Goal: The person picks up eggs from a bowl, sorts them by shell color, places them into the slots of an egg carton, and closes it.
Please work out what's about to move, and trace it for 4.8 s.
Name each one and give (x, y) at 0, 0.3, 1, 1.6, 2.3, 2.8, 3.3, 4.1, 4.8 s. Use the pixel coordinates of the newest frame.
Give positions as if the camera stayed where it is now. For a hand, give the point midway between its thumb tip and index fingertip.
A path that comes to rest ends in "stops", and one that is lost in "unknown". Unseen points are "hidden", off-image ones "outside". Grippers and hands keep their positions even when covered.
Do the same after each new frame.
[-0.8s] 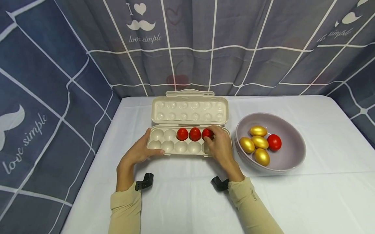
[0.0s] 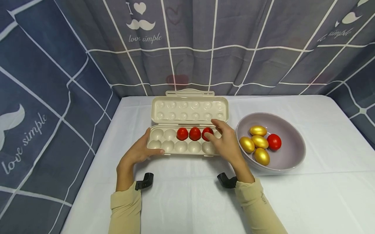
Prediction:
red egg: (274, 142) (274, 142) (274, 142) (274, 142) (274, 142) (274, 142) (274, 142) (271, 142) (267, 144)
right hand: (207, 127) (210, 125) (216, 122) (222, 126) (244, 129) (258, 133) (269, 135) (270, 139) (265, 143)

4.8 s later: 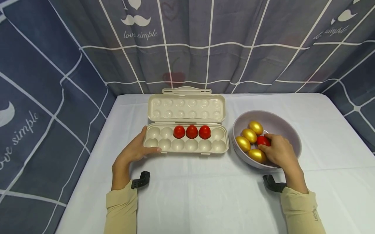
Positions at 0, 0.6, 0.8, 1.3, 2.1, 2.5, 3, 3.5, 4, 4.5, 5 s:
red egg: (264, 142) (262, 141) (262, 138) (267, 132) (256, 127) (247, 129) (234, 130) (223, 130) (217, 131) stops
right hand: (262, 141) (261, 139) (262, 137) (268, 131) (257, 127) (249, 128) (232, 130) (221, 130) (215, 132) stops

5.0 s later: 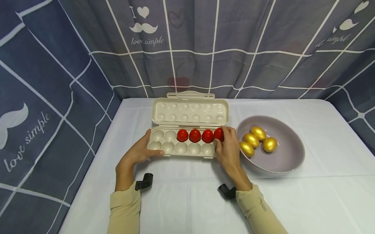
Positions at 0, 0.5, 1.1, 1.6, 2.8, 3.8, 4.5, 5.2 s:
right hand: (218, 133) (217, 132) (215, 132) (218, 132) (212, 133) (231, 133) (243, 135) (244, 143)

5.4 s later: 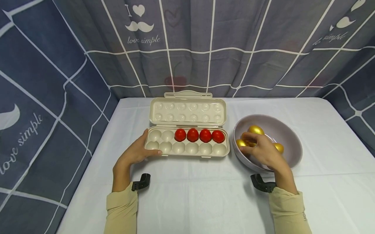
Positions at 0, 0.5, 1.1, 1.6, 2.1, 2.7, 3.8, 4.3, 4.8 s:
gold egg: (243, 146) (242, 144) (242, 144) (242, 143) (244, 135) (240, 131) (210, 137) (199, 138) (194, 141)
right hand: (241, 143) (239, 144) (240, 144) (238, 143) (242, 134) (239, 130) (208, 138) (197, 138) (191, 142)

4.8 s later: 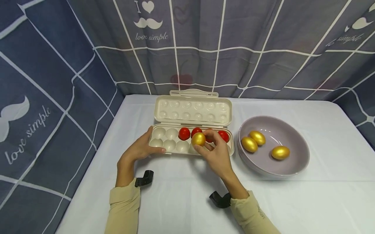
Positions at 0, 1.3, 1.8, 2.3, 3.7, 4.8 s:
gold egg: (199, 140) (184, 144) (183, 144) stops
right hand: (195, 141) (182, 146) (181, 147) (180, 146) (181, 147) (196, 135)

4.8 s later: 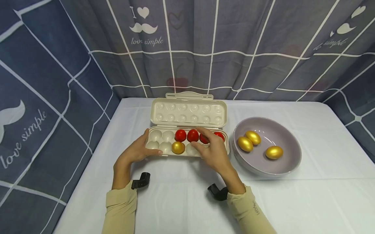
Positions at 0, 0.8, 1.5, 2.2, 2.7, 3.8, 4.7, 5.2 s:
gold egg: (245, 144) (245, 144) (245, 144) (245, 144) (245, 144) (241, 142) (240, 140) (242, 135)
right hand: (192, 136) (217, 129) (229, 129) (242, 131) (242, 134) (238, 142) (238, 140) (239, 134)

